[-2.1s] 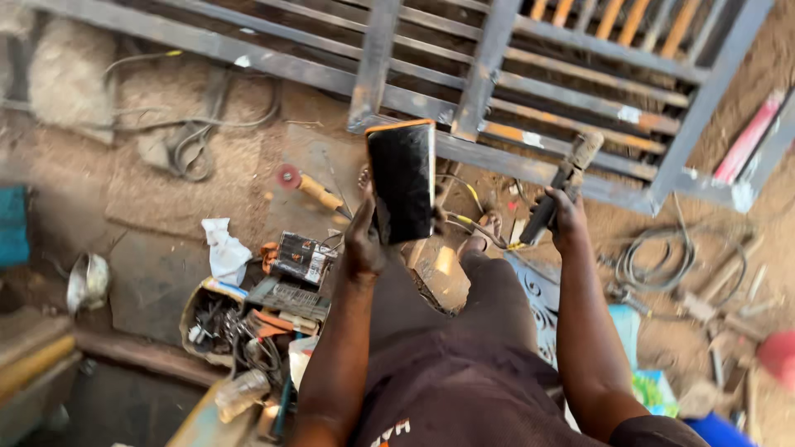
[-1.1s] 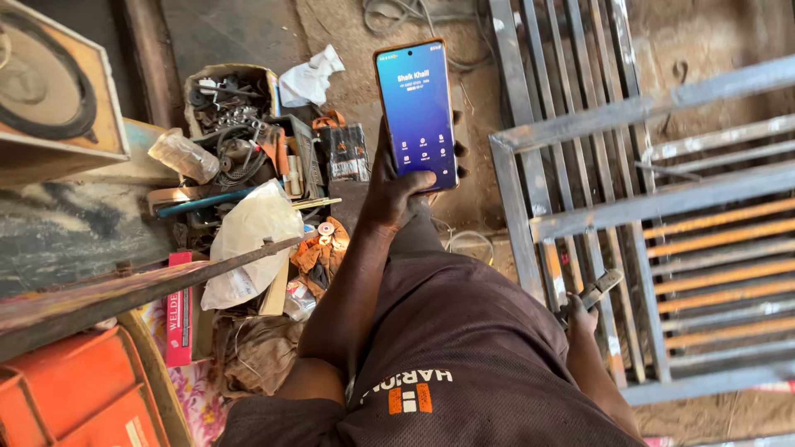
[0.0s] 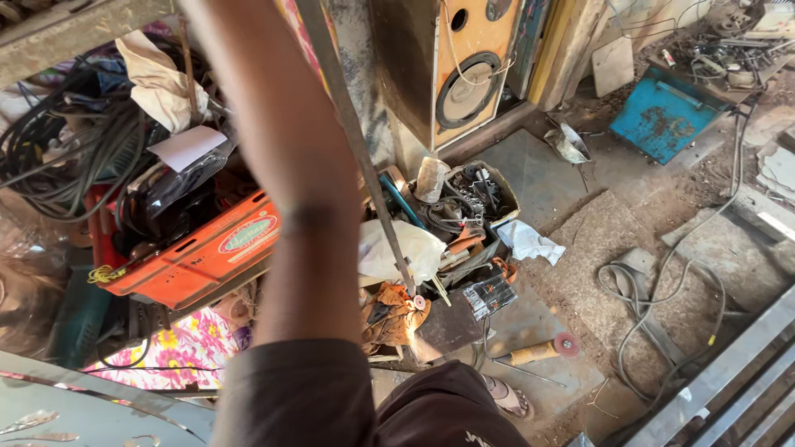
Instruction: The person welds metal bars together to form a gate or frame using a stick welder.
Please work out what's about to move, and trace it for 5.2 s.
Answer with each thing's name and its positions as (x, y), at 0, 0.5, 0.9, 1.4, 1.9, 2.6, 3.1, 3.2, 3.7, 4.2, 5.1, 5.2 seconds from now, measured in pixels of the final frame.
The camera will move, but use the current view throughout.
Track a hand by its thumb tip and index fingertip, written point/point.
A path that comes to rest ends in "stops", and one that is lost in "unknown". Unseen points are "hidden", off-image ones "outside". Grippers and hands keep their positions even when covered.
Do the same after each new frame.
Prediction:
left hand: (625, 65)/(587, 51) outside unknown

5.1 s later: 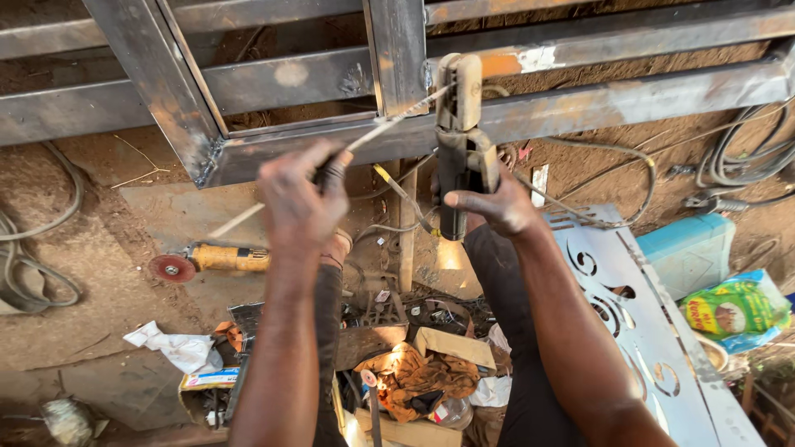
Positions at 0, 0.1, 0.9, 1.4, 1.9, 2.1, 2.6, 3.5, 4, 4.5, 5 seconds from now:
welding electrode holder: (460, 143) (458, 145) (452, 155) (444, 158) (431, 152) (427, 155) (403, 158) (479, 184) (461, 174) (466, 152) (466, 147)
thin welding rod: (330, 159) (310, 151) (330, 148) (322, 146) (270, 139) (285, 136) (283, 157) (450, 70) (453, 34) (457, 14) (449, 3)
left hand: (345, 149)/(342, 146) (334, 143)/(334, 145) (344, 144)/(338, 144) (346, 135)/(342, 134) (322, 130)/(324, 128) (327, 127)/(323, 123) (322, 151)/(306, 143) (379, 231)/(368, 187) (421, 236)/(409, 207) (439, 239)/(414, 195) (442, 252)/(414, 198)
right hand: (446, 203)/(447, 156) (441, 202)/(457, 153) (440, 206)/(446, 164) (439, 200)/(440, 172) (422, 199)/(438, 155) (419, 204)/(433, 161) (398, 203)/(426, 154) (432, 222)/(462, 175) (418, 200)/(468, 168) (421, 181)/(469, 146) (425, 180)/(473, 145)

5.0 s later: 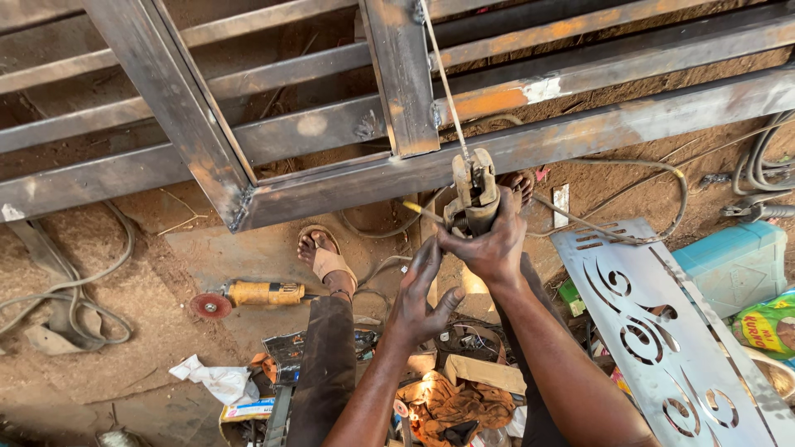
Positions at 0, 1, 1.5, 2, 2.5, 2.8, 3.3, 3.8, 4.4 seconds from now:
welding electrode holder: (476, 192) (488, 185) (487, 186) (487, 185) (490, 185) (488, 189) (491, 189) (489, 188) (498, 189)
thin welding rod: (442, 75) (450, 69) (451, 80) (449, 77) (451, 70) (454, 85) (456, 90) (455, 86) (464, 78)

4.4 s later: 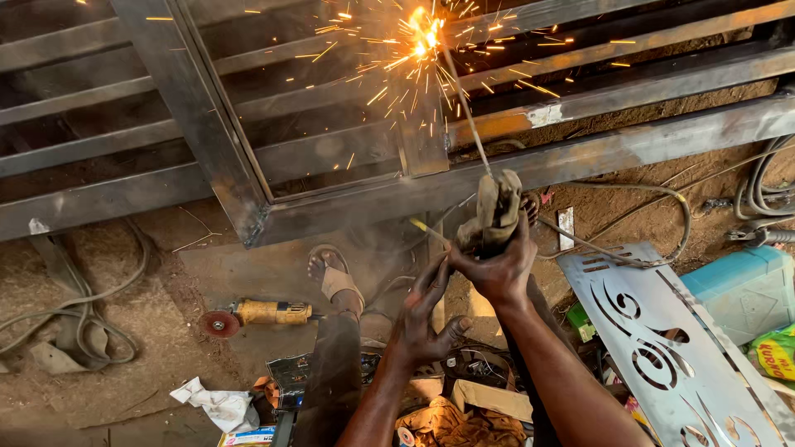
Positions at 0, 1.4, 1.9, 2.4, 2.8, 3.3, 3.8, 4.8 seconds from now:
welding electrode holder: (497, 211) (491, 208) (491, 208) (491, 215) (491, 213) (491, 211) (512, 235) (515, 237)
thin welding rod: (465, 107) (458, 107) (459, 106) (458, 108) (463, 115) (462, 115) (481, 124) (481, 146)
right hand: (448, 245)/(490, 216) (449, 239)/(486, 213) (449, 241)/(486, 211) (447, 247)/(493, 209) (448, 241)/(486, 213) (447, 243)/(486, 216) (466, 261)/(510, 224) (469, 265)/(503, 230)

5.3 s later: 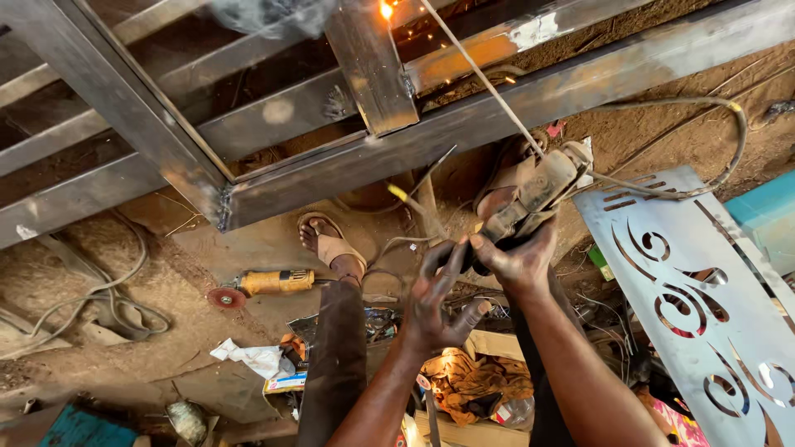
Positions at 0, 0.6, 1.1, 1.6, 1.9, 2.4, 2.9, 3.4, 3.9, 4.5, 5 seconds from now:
welding electrode holder: (534, 199) (538, 124) (547, 14) (539, 20) (532, 21) (530, 11) (533, 8) (531, 10) (533, 14) (533, 22) outside
thin welding rod: (479, 75) (491, 9) outside outside outside outside outside outside outside outside outside
left hand: (484, 301)/(462, 243) (498, 220)/(475, 173) (497, 112)/(481, 74) (498, 101)/(482, 64) (496, 100)/(481, 62) (492, 101)/(473, 62) (494, 99)/(474, 64) (493, 101)/(471, 66) (496, 100)/(476, 64) (504, 117)/(481, 89) (467, 49)/(450, 36)
right hand: (474, 239)/(511, 195) (484, 182)/(534, 119) (490, 73)/(532, 23) (491, 72)/(530, 18) (488, 71)/(524, 18) (482, 67)/(521, 13) (482, 64)/(521, 12) (481, 67)/(517, 15) (483, 69)/(520, 16) (487, 86)/(531, 20) (484, 34)/outside

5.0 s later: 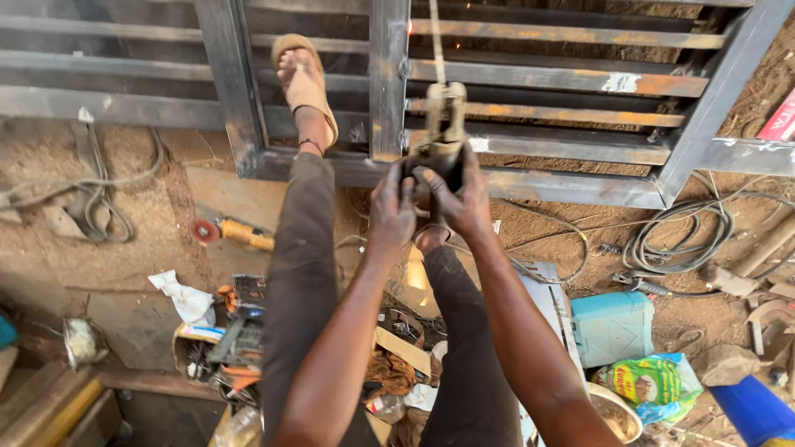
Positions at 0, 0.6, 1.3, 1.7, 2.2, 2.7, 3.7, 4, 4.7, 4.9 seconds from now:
welding electrode holder: (441, 130) (431, 129) (398, 101) stops
thin welding rod: (437, 41) (425, 30) (396, 14) (393, 10) (393, 8) (397, 15) stops
left hand: (411, 178)/(405, 161) (392, 166)/(391, 144) (389, 163)/(361, 125) (389, 163)/(364, 128) (389, 163)/(367, 131) (389, 167)/(368, 129) stops
right hand: (419, 179)/(455, 137) (396, 159)/(440, 136) (380, 130)/(412, 109) (379, 128)/(411, 105) stops

